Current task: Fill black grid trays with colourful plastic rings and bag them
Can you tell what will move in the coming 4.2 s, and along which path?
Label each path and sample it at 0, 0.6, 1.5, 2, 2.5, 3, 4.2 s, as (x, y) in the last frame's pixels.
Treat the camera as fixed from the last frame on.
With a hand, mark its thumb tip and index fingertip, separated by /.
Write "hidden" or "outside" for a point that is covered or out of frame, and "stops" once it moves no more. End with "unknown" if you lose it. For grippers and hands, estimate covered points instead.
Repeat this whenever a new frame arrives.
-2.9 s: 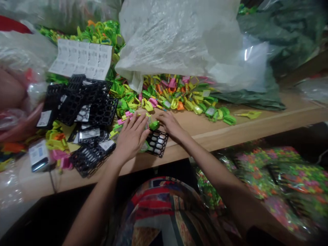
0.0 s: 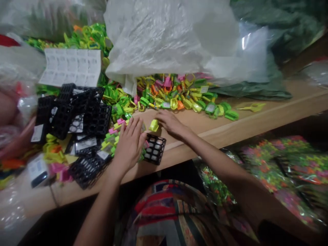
orange plastic ring: (180, 105) (180, 105) (178, 107) (169, 125) (154, 125) (152, 129) hidden
yellow plastic ring: hidden hidden (172, 117) (172, 117) (172, 117) (172, 117) (154, 152)
left hand: (145, 134)/(142, 121) (144, 134)/(143, 120) (150, 133)/(150, 126) (151, 133)/(151, 130) (151, 132)/(147, 118) (154, 134)/(153, 123) (151, 136)/(152, 123)
right hand: (157, 121)/(153, 122) (154, 138)/(150, 138) (179, 108)/(175, 105) (177, 123)/(177, 123) (153, 132)/(149, 129) (153, 136)/(149, 137) (161, 159)/(153, 160)

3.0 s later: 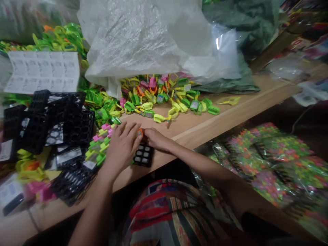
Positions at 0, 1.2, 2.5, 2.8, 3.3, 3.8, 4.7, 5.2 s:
black grid tray: (131, 150) (127, 147) (128, 146) (126, 146) (125, 146) (125, 147) (122, 147) (122, 149)
yellow plastic ring: (159, 118) (144, 155) (139, 157) (139, 157) hidden hidden hidden hidden
yellow plastic ring: (173, 113) (173, 113) (147, 142) (143, 150) hidden hidden hidden hidden
green plastic ring: hidden hidden hidden hidden hidden (160, 126) (147, 140) hidden
right hand: (143, 139)/(139, 140) (153, 161)/(145, 163) (146, 151)/(144, 152) (149, 155)/(139, 155) (184, 112)/(184, 103) (175, 120)/(172, 120) (147, 148)/(147, 149) (149, 135)/(145, 137)

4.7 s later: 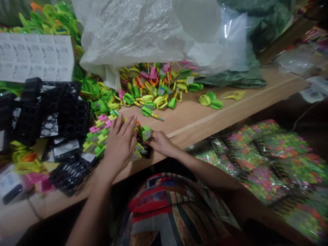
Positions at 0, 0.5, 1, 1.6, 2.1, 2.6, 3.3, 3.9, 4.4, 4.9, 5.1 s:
green plastic ring: (147, 111) (147, 111) (148, 125) hidden hidden hidden hidden hidden hidden hidden hidden
yellow plastic ring: hidden hidden hidden hidden hidden (170, 105) (172, 111) (147, 128) hidden hidden hidden
green plastic ring: hidden hidden hidden hidden (164, 121) (164, 121) (164, 121) (164, 121) (164, 122) (154, 141) (150, 151)
left hand: (136, 134)/(136, 118) (142, 130)/(139, 117) (142, 131)/(138, 116) (145, 129)/(139, 116) (146, 128)/(143, 117) (147, 129)/(146, 118) (143, 127)/(141, 113) (147, 127)/(143, 109) (147, 125)/(147, 113) (145, 132)/(148, 117) (146, 133)/(147, 117)
right hand: (146, 141)/(146, 142) (149, 129)/(145, 130) (148, 134)/(145, 131) (149, 141)/(141, 140) (197, 97)/(190, 93) (175, 107)/(170, 103) (180, 112)/(175, 112) (150, 134)/(144, 134) (169, 114)/(165, 115) (150, 153)/(149, 156) (155, 156)/(151, 160)

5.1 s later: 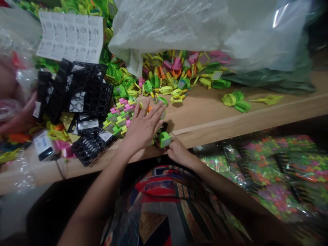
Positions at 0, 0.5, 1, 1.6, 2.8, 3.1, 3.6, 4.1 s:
black grid tray: (136, 126) (134, 123) (132, 121) (131, 121) (133, 120) (132, 121) (145, 119) (142, 122)
yellow plastic ring: (177, 99) (177, 99) (173, 110) hidden hidden hidden hidden hidden
yellow plastic ring: hidden hidden (179, 89) (179, 89) (166, 123) hidden hidden hidden
green plastic ring: (162, 101) (162, 101) (162, 101) (162, 101) (162, 101) (162, 101) (171, 105) (180, 110)
left hand: (163, 121)/(166, 106) (168, 125)/(167, 107) (164, 120)/(165, 103) (166, 122)/(162, 104) (163, 118)/(162, 103) (170, 115)/(164, 101) (168, 123)/(165, 108) (162, 123)/(162, 109)
right hand: (166, 146)/(162, 150) (176, 108)/(171, 110) (171, 121)/(168, 118) (165, 136)/(158, 139) (169, 133)/(161, 132) (167, 124)/(163, 127) unknown

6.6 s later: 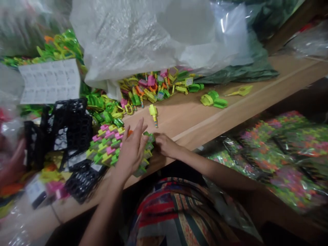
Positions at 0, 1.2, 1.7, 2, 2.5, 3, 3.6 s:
black grid tray: (121, 148) (137, 134) (137, 134) (140, 141) (150, 148) stops
clear plastic bag: (228, 31) outside (195, 30) (164, 52) (109, 90) (120, 96) (120, 100)
right hand: (158, 146)/(150, 145) (254, 5)/(248, 24) unknown

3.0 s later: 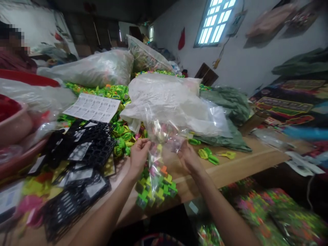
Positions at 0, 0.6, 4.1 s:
clear plastic bag: (163, 135) (159, 137) (139, 137)
left hand: (152, 142)/(150, 141) (149, 141)/(147, 139) (144, 140)/(149, 138)
right hand: (183, 138)/(170, 138) (161, 158)/(166, 163) (151, 144)/(153, 133)

